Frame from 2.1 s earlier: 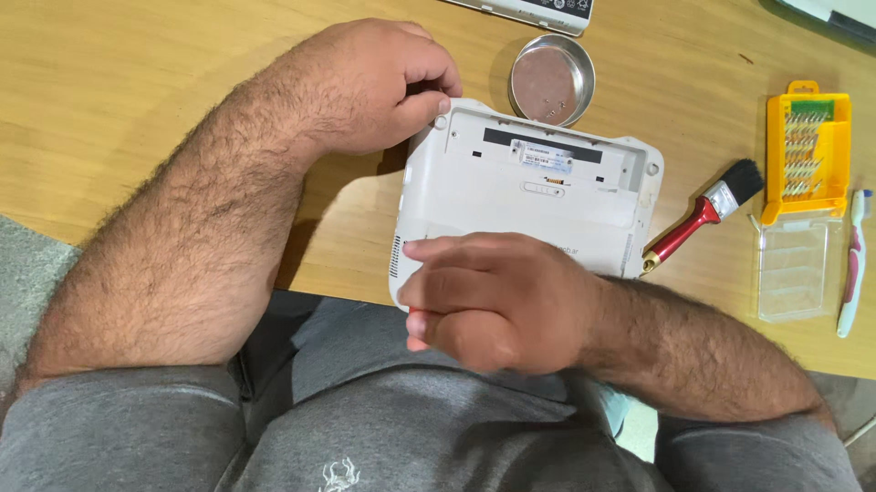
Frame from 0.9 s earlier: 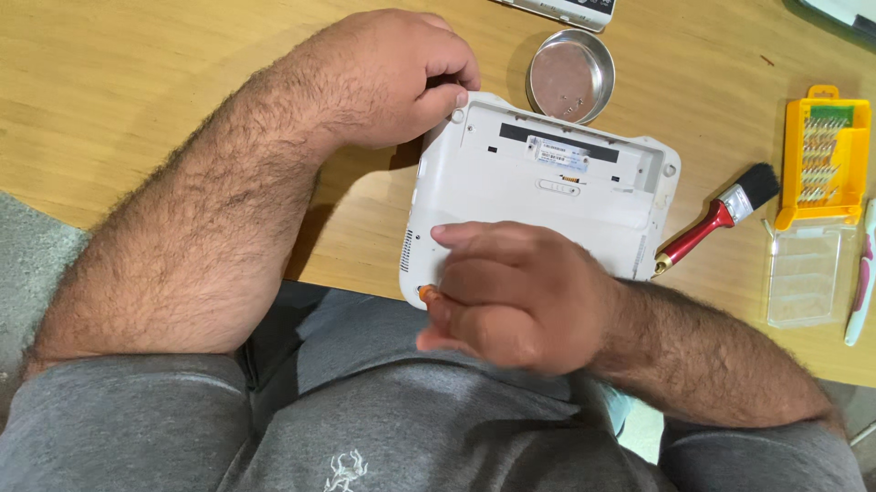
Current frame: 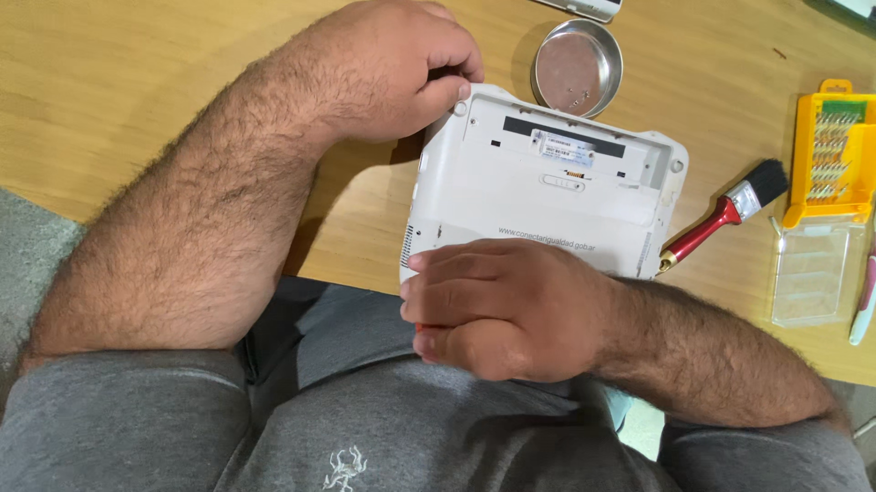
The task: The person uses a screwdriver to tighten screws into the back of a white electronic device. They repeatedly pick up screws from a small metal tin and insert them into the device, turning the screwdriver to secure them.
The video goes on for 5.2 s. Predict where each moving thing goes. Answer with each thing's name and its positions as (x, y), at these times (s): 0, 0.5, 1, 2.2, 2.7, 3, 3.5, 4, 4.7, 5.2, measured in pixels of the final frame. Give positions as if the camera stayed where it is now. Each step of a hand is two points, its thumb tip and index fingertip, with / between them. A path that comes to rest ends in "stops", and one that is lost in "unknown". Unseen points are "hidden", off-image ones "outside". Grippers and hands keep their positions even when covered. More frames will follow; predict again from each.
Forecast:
red and orange screwdriver: (420, 325) (428, 320) (456, 320) (692, 81) (719, 88) (667, 70) (642, 73) (626, 78) (637, 75) (634, 76)
left hand: (453, 82)/(466, 92) (456, 85)/(469, 92) (469, 88)/(470, 90) (520, 87)/(533, 66) (507, 65)/(530, 22) (509, 75)/(540, 19) (520, 78)/(540, 61) (516, 84)/(534, 65) (490, 56)/(534, 33) (495, 61)/(535, 48)
right hand: (415, 338)/(427, 321) (421, 337)/(439, 328) (475, 368)/(482, 340) (669, 79)/(673, 49) (701, 84)/(703, 62) (683, 82)/(676, 55) (649, 89)/(644, 64) (629, 90)/(625, 66) (640, 92)/(638, 62) (635, 87)/(636, 63)

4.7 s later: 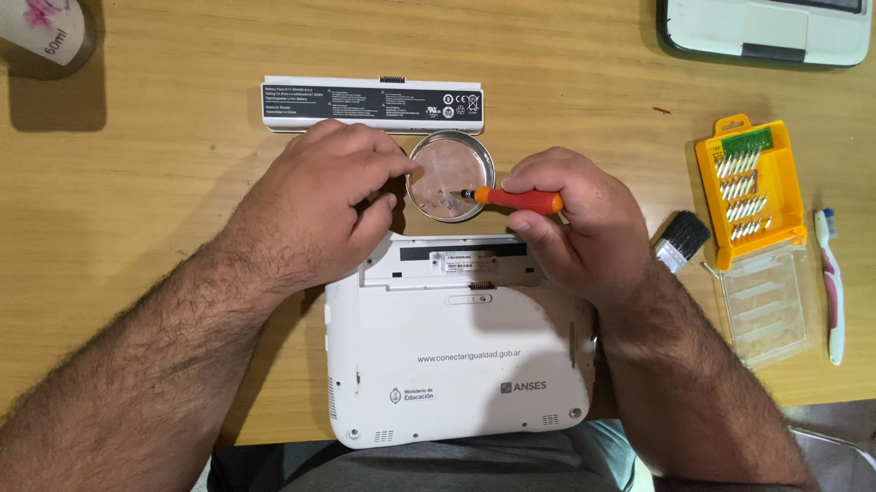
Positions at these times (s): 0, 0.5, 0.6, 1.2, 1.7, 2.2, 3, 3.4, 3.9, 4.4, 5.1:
red and orange screwdriver: (511, 198) (510, 197) (510, 198) (506, 201) (519, 196) (529, 245) (522, 258) (527, 276) (527, 278) (633, 443) (573, 472)
tiny metal screw: hidden hidden hidden hidden (459, 194) (439, 239) (443, 246) (457, 265) (442, 281) (532, 421) (544, 455)
left hand: (378, 199)/(415, 167) (384, 202)/(419, 181) (383, 202)/(417, 181) (384, 203)/(418, 182) (386, 206)/(419, 183) (442, 256)/(440, 224) (444, 242)/(440, 246) (460, 268)/(453, 268) (468, 294)/(468, 254) (455, 248)/(448, 234) (435, 240)/(439, 230)
right hand: (514, 219)/(512, 182) (512, 209)/(512, 181) (512, 209)/(511, 182) (507, 213)/(504, 187) (522, 209)/(522, 185) (557, 267)/(545, 227) (540, 289)/(536, 244) (528, 301)/(568, 278) (566, 292)/(593, 259) (664, 470)/(737, 476) (571, 481)/(603, 491)

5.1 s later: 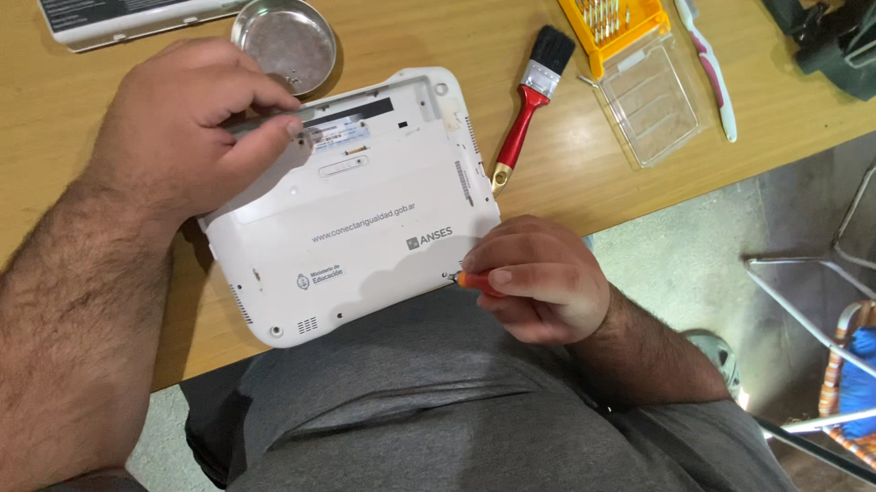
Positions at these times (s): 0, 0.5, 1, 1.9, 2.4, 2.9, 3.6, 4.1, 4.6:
red and orange screwdriver: (476, 282) (467, 278) (458, 279) (469, 284) (464, 295) (463, 292) (461, 286) (449, 293) (457, 286)
right hand: (486, 297)/(497, 278) (473, 291)/(483, 276) (462, 290)/(470, 277) (477, 315)/(490, 298) (450, 334)/(476, 317) (479, 303)/(495, 309) (450, 314)/(487, 298) (465, 293)/(467, 306) (454, 308)/(479, 296)

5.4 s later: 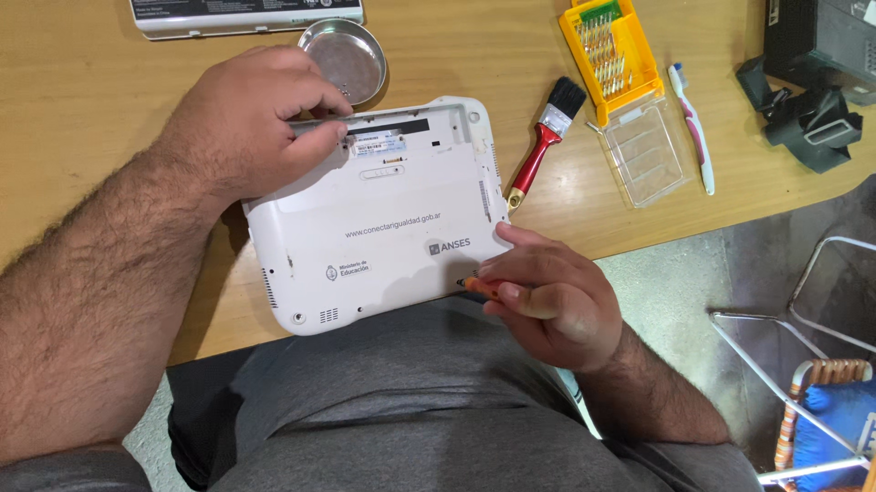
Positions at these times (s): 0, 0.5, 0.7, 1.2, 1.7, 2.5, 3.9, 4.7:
red and orange screwdriver: (485, 287) (532, 238) (462, 67) (387, 46) (382, 44) (375, 54) (396, 70) (411, 95)
left hand: (334, 126)/(345, 120) (317, 117)/(322, 93) (322, 118)/(325, 91) (324, 130)/(327, 96) (318, 130)/(305, 99) (318, 129)/(309, 92) (343, 115)/(336, 117) (356, 125)/(352, 131)
right hand: (489, 305)/(507, 299) (559, 268)/(574, 247) (496, 63)/(505, 38) (405, 43)/(410, 26) (398, 45)/(401, 25) (385, 56)/(389, 37) (422, 83)/(432, 47) (409, 133)/(438, 78)

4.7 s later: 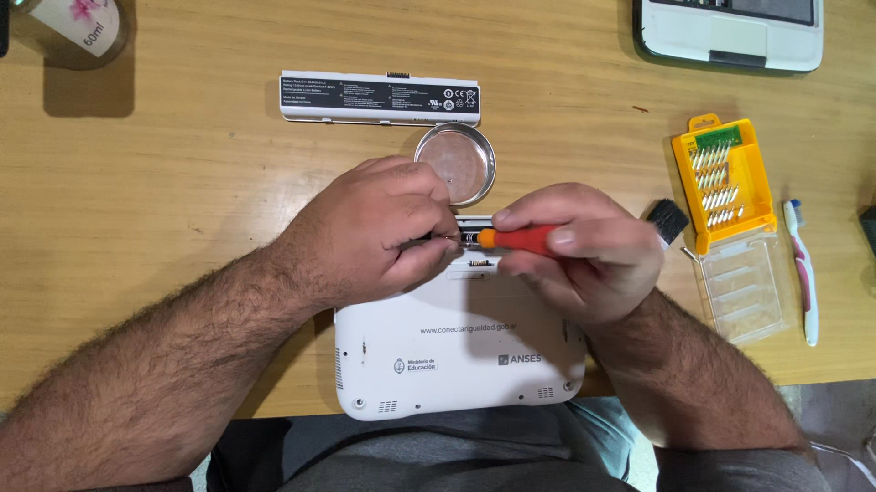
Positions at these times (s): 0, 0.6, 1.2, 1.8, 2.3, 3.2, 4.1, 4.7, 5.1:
red and orange screwdriver: (520, 239) (522, 227) (528, 400) (451, 446) (439, 442) (419, 464) (420, 462) stops
tiny metal screw: (442, 235) (442, 251) (452, 393) (419, 428) (411, 422) hidden hidden (410, 431) (409, 431)
left hand: (455, 238)/(450, 242) (431, 212)/(449, 197) (438, 206)/(430, 207) stops
right hand: (508, 267)/(554, 239) (552, 233)/(571, 189) (546, 426)/(540, 418) (467, 475)/(469, 464) (454, 470)/(449, 459) (424, 482)/(423, 482) (435, 473)/(434, 475) (414, 485)/(435, 474) outside/(442, 471)

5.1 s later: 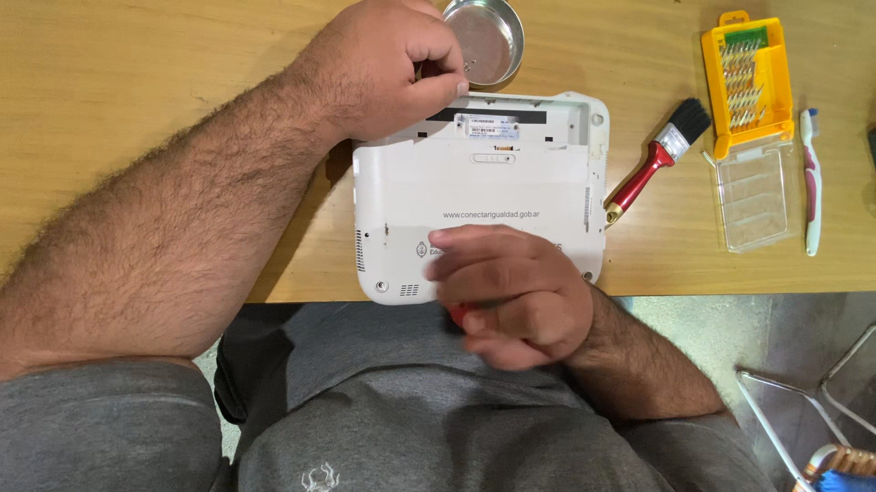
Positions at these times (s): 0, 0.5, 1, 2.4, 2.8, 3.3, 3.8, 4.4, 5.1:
red and orange screwdriver: (457, 312) (458, 313) (456, 316) (454, 322) (463, 304) (449, 326) (449, 326) (462, 327) (676, 96)
left hand: (458, 82)/(446, 90) (459, 82)/(445, 91) (462, 83)/(446, 94) (459, 84)/(449, 90) (459, 83)/(447, 90) (458, 83)/(448, 92) (456, 83)/(446, 95) (457, 82)/(448, 87) (436, 67)/(453, 65)
right hand: (471, 345)/(476, 325) (444, 352)/(469, 337) (447, 356)/(469, 340) (440, 347)/(463, 338) (445, 320)/(478, 314) (449, 353)/(455, 346) (447, 344)/(460, 341) (455, 350)/(472, 343) (730, 97)/(682, 92)

